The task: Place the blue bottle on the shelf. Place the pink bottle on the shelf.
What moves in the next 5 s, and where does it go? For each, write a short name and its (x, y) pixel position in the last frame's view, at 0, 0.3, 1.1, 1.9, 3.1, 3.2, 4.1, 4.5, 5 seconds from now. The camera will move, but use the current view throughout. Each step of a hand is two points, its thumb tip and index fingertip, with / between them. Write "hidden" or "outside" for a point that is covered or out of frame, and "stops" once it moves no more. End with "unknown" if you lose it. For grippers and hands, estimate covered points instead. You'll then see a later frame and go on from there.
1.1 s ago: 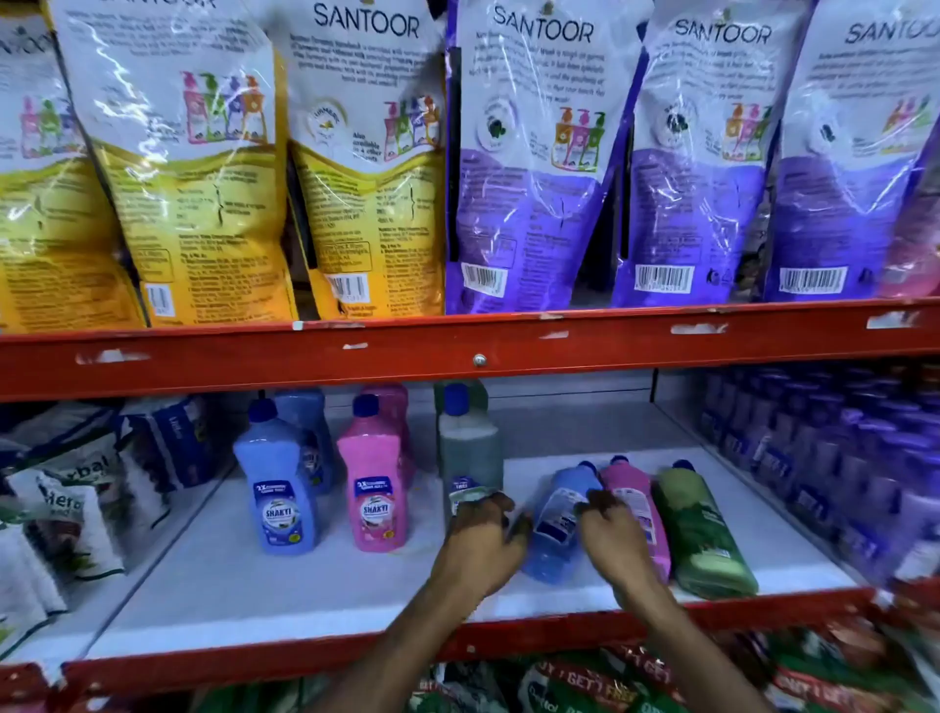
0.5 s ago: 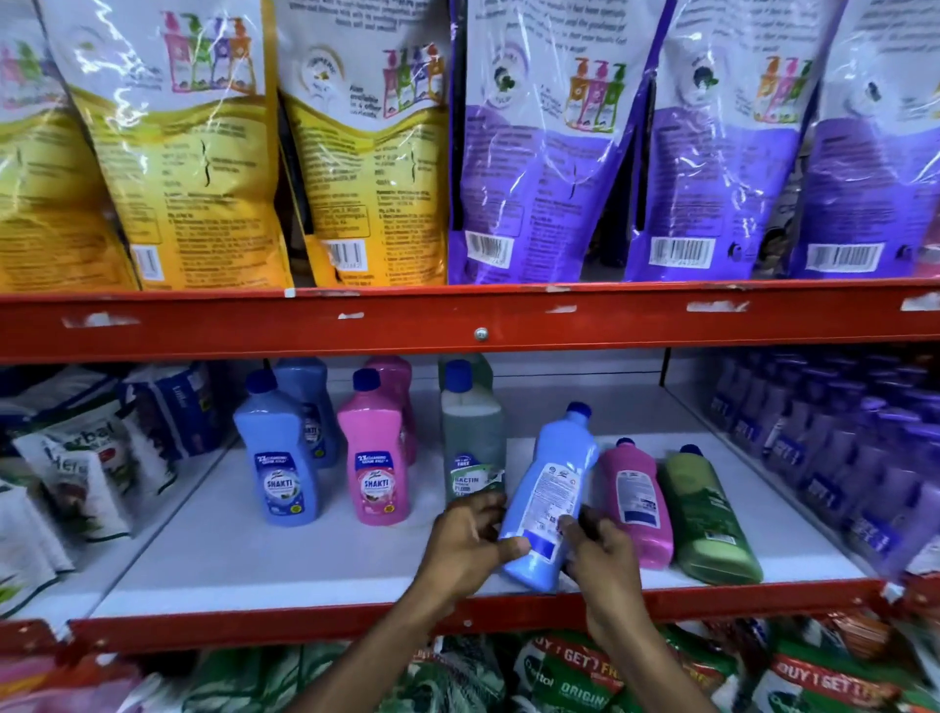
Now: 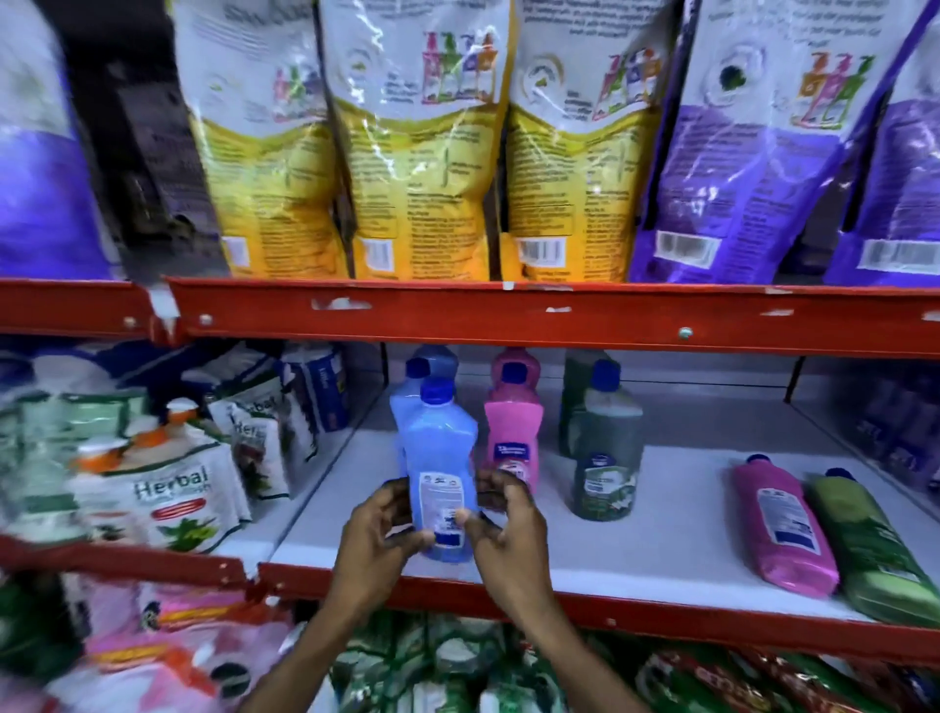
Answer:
blue Shakti bottle: (441, 473) (417, 471) (398, 474) (407, 488) stops
pink Shakti bottle: (784, 525) (784, 525) (784, 525) (784, 525) (769, 524) (759, 519) (518, 490) stops
left hand: (435, 535)/(428, 490) (407, 531)/(403, 487) (393, 523)/(388, 483) (399, 536)/(385, 494) (775, 527)/(750, 531) (747, 528)/(741, 528) (504, 538)/(501, 520) (517, 539)/(499, 525) (521, 545)/(493, 495)
right hand: (464, 515)/(472, 481) (440, 506)/(440, 473) (425, 522)/(412, 483) (440, 530)/(437, 498) (798, 545)/(799, 562) (781, 536)/(771, 547) (546, 519)/(547, 501) (544, 535)/(535, 489) (549, 531)/(532, 504)

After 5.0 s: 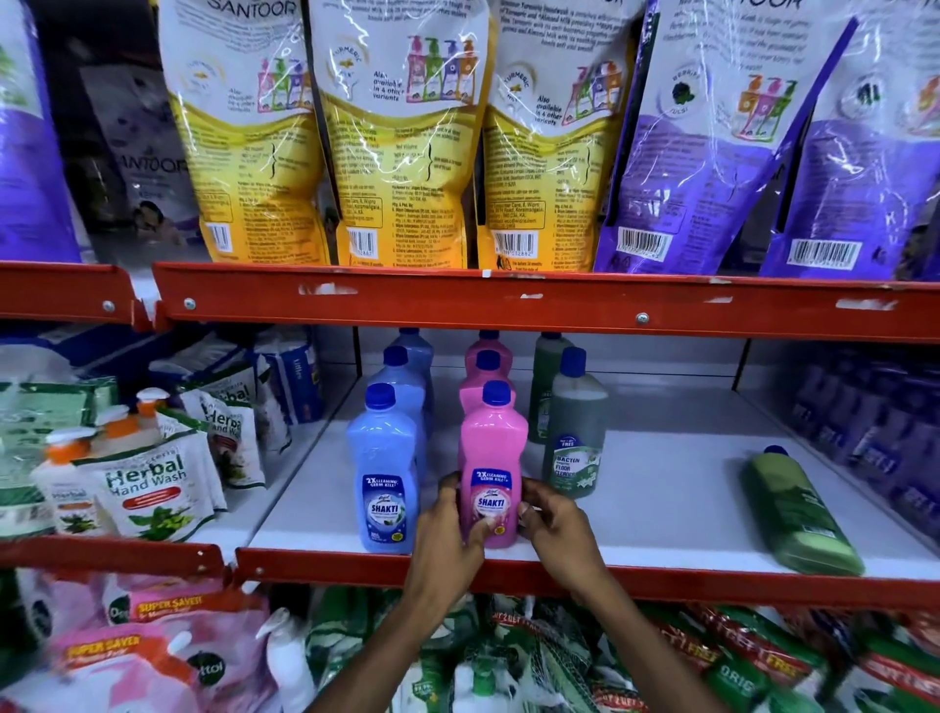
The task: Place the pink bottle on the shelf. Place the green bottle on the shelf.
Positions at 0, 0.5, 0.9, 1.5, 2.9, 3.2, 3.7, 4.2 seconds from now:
green bottle with blue cap: (799, 512) (799, 512) (799, 512) (793, 509) (602, 466) stops
left hand: (494, 520)/(468, 475) (478, 524)/(457, 489) (663, 525)/(663, 505) (806, 520)/(782, 523) (592, 507)/(577, 482) (601, 513)/(573, 484) (603, 519)/(574, 481) (521, 530)/(466, 490)
right hand: (521, 506)/(505, 482) (547, 514)/(537, 486) (777, 509)/(772, 487) (816, 522)/(823, 535) (610, 530)/(609, 482) (626, 514)/(619, 472) (626, 517)/(614, 479) (561, 535)/(629, 471)

